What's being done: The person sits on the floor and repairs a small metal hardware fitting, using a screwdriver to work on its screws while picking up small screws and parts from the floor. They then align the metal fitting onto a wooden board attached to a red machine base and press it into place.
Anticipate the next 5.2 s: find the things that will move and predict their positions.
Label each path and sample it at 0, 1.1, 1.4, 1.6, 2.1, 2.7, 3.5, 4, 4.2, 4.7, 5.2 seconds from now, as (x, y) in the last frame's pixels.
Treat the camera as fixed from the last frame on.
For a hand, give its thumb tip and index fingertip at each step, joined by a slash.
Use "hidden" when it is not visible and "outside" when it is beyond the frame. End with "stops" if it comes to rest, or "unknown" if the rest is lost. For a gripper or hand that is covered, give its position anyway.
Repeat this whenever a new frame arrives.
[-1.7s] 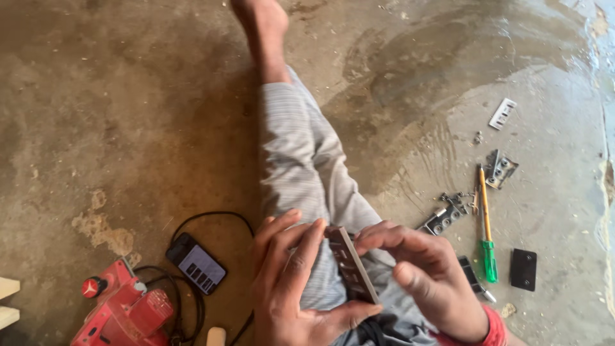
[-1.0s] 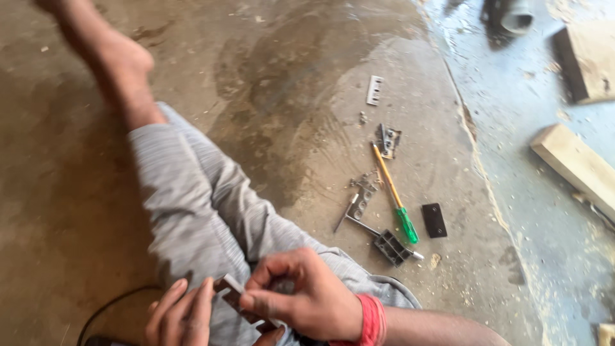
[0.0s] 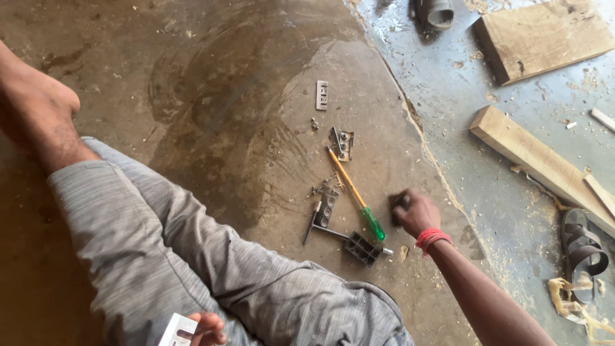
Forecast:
slotted metal planer blade: (178, 333) outside outside outside (190, 334) outside outside outside outside outside outside
black ribbed blade-setting base: (363, 248) (260, 232) outside outside outside outside outside outside outside outside outside
left hand: (76, 58)/(50, 37) outside/(177, 314) outside outside outside/(139, 333) outside outside outside/(133, 333) outside/(129, 339) outside/(152, 343) outside/(165, 329)
right hand: (398, 209)/(402, 196) (273, 219)/(261, 220) (167, 333)/(164, 328) outside/(81, 330) (196, 313)/(170, 330) (224, 273)/(220, 266) outside outside outside outside/(115, 338) outside/(140, 331)

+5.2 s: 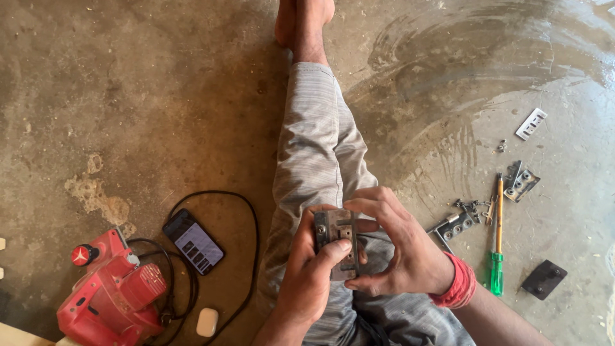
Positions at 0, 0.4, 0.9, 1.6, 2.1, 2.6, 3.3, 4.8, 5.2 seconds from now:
slotted metal planer blade: (342, 244) (345, 234) (339, 224) (345, 223) (344, 226) (344, 226) (342, 225) (330, 227) (310, 231)
black ribbed blade-setting base: (328, 242) (333, 231) (329, 219) (334, 219) (332, 223) (331, 222) (329, 222) (319, 226) (300, 228)
narrow metal strip: (514, 175) (514, 175) (514, 175) (463, 174) (356, 222) (354, 222) (352, 221) (341, 224) (320, 228)
left hand: (343, 245)/(341, 215) (342, 238)/(340, 208) (342, 219)/(344, 203) (345, 222)/(344, 201) (342, 225)/(341, 204) (343, 224)/(342, 201) (340, 225)/(337, 201) (327, 228)/(328, 202) (303, 246)/(303, 205)
right hand: (349, 288)/(347, 203) (356, 274)/(358, 202) (450, 174)/(454, 157) (472, 166)/(464, 167) (357, 219)/(352, 212) (357, 219)/(355, 218) (360, 225)/(356, 223) (364, 234)/(370, 228) (413, 216)/(405, 219)

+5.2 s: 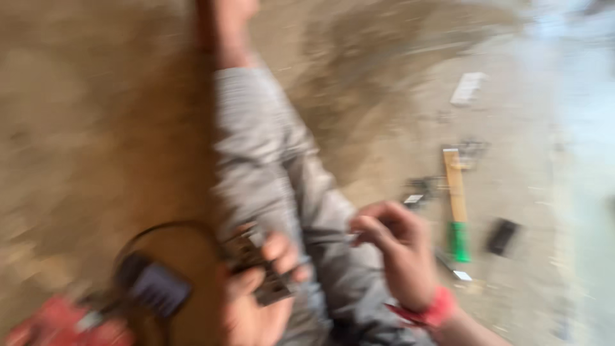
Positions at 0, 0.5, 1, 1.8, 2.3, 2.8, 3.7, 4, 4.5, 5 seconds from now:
slotted metal planer blade: (261, 263) (273, 247) (287, 243) (295, 234) (298, 234) (299, 236) (295, 240) (278, 237) (273, 223) (276, 223)
black ribbed blade-setting base: (250, 263) (261, 247) (275, 241) (287, 237) (290, 238) (291, 239) (286, 243) (265, 237) (260, 225) (262, 224)
narrow metal strip: (272, 258) (281, 243) (298, 238) (303, 229) (306, 229) (307, 231) (292, 232) (288, 232) (281, 218) (283, 218)
green-handled yellow screwdriver: (456, 207) (456, 207) (456, 207) (456, 207) (456, 207) (456, 207) (456, 207) (456, 191) (438, 202) (379, 243)
small metal screw: hidden hidden hidden (300, 229) (304, 229) (305, 231) (284, 227) (278, 225) (274, 217) (277, 215)
left hand: (256, 283)/(250, 237) (267, 252)/(263, 222) (294, 250)/(283, 223) (307, 245)/(298, 222) (309, 246)/(297, 220) (310, 248)/(297, 222) (307, 252)/(292, 227) (283, 241)/(272, 215) (278, 229)/(264, 206) (281, 228)/(270, 206)
right hand: (366, 220)/(360, 224) (456, 133)/(458, 131) (445, 118)/(445, 119) (312, 239)/(306, 228) (313, 241)/(308, 226) (311, 244)/(307, 231) (303, 239)/(313, 242) (423, 202)/(446, 189) (467, 241)/(459, 220) (440, 269)/(426, 250)

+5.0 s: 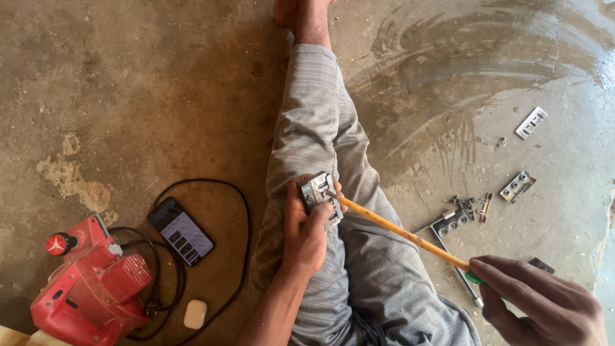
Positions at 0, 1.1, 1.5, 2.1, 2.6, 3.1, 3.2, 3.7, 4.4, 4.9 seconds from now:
slotted metal planer blade: (325, 199) (330, 197) (330, 197) (331, 198) (330, 197) (321, 198) (321, 199) (317, 201) (302, 205) (298, 206)
black ribbed blade-setting base: (311, 197) (319, 199) (319, 199) (320, 199) (319, 199) (311, 199) (310, 200) (306, 201) (290, 202) (286, 203)
narrow metal strip: (333, 196) (336, 195) (336, 195) (337, 196) (336, 196) (327, 197) (329, 197) (326, 199) (310, 203) (308, 204)
green-handled yellow screwdriver: (423, 244) (458, 245) (457, 241) (460, 241) (458, 242) (438, 238) (440, 238) (433, 237) (429, 242) (430, 246)
small metal screw: (328, 192) (337, 197) (337, 197) (339, 198) (338, 198) (328, 198) (329, 199) (324, 198) (307, 198) (304, 198)
left hand: (328, 205)/(323, 182) (336, 208)/(331, 187) (336, 208)/(330, 186) (336, 209)/(331, 187) (335, 210)/(330, 188) (328, 207)/(322, 188) (328, 209)/(321, 189) (324, 212)/(317, 190) (307, 211)/(297, 189) (305, 212)/(295, 189)
right hand: (484, 283)/(475, 260) (511, 284)/(521, 256) (507, 274)/(523, 260) (508, 279)/(510, 252) (505, 276)/(515, 260) (500, 284)/(515, 266) (493, 283)/(516, 266) (480, 276)/(501, 260) (474, 277)/(484, 264) (466, 276)/(475, 263)

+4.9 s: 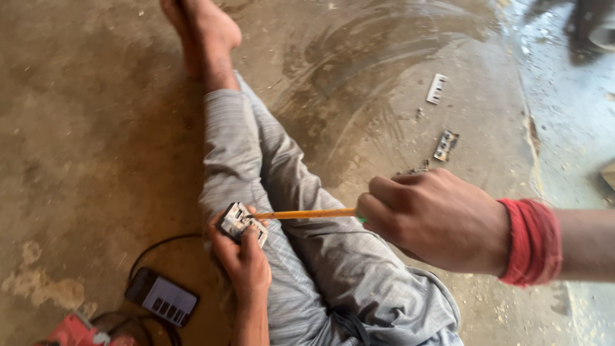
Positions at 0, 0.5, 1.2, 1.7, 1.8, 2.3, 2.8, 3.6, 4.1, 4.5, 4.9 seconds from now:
slotted metal planer blade: (244, 225) (233, 226) (237, 222) (244, 225) (246, 227) (243, 183) (233, 179) (200, 220) (193, 226) (194, 232) (191, 234)
black ribbed blade-setting base: (232, 226) (221, 229) (225, 225) (233, 227) (233, 229) (230, 182) (221, 177) (187, 225) (179, 231) (179, 237) (177, 239)
narrow metal strip: (253, 220) (241, 221) (244, 217) (252, 221) (254, 222) (252, 180) (242, 175) (207, 213) (201, 219) (201, 224) (199, 226)
green-handled yellow screwdriver: (331, 212) (310, 215) (317, 212) (325, 222) (330, 226) (359, 150) (288, 127) (236, 225) (228, 231) (232, 224) (232, 224)
small metal screw: (247, 216) (235, 219) (240, 216) (247, 219) (249, 219) (244, 175) (228, 187) (197, 211) (193, 217) (190, 222) (187, 224)
left hand: (252, 228)/(235, 211) (240, 229)/(223, 213) (245, 226)/(230, 210) (253, 230)/(240, 213) (253, 231)/(241, 215) (249, 186)/(239, 167) (236, 182)/(230, 160) (200, 224)/(191, 200) (196, 229)/(187, 206) (195, 233)/(186, 212) (193, 236)/(183, 214)
right hand: (376, 227)/(379, 213) (349, 233)/(340, 201) (379, 229)/(346, 203) (364, 239)/(344, 223) (366, 245)/(353, 235) (389, 178)/(384, 164) (312, 160)/(310, 146) (270, 222)/(250, 209) (263, 233)/(243, 216) (340, 144)/(337, 138) (422, 109)/(418, 100)

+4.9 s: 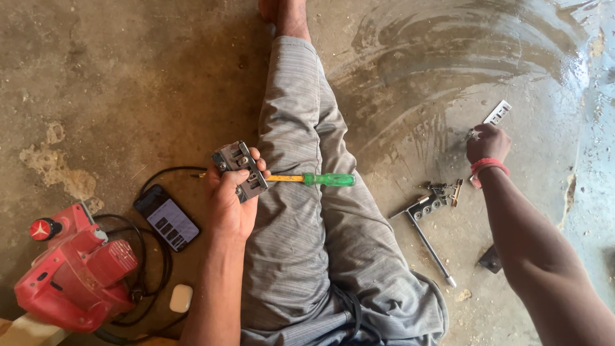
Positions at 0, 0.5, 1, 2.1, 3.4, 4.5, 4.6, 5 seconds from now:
slotted metal planer blade: (243, 170) (244, 172) (240, 177) (235, 183) (244, 177) stops
black ribbed blade-setting base: (231, 170) (231, 173) (226, 178) (223, 184) (233, 179) stops
narrow metal strip: (253, 166) (254, 167) (250, 173) (244, 178) (252, 172) stops
small metal screw: (243, 161) (243, 163) (239, 168) (235, 173) (250, 174) stops
left hand: (245, 173)/(241, 150) (246, 175)/(239, 151) (241, 180)/(230, 154) (236, 189)/(229, 160) (250, 187)/(240, 160) (251, 190)/(239, 165) stops
right hand: (475, 133)/(474, 122) (471, 127)/(471, 134) (378, 144)/(376, 135) (431, 149)/(430, 152) (264, 198)/(262, 187) stops

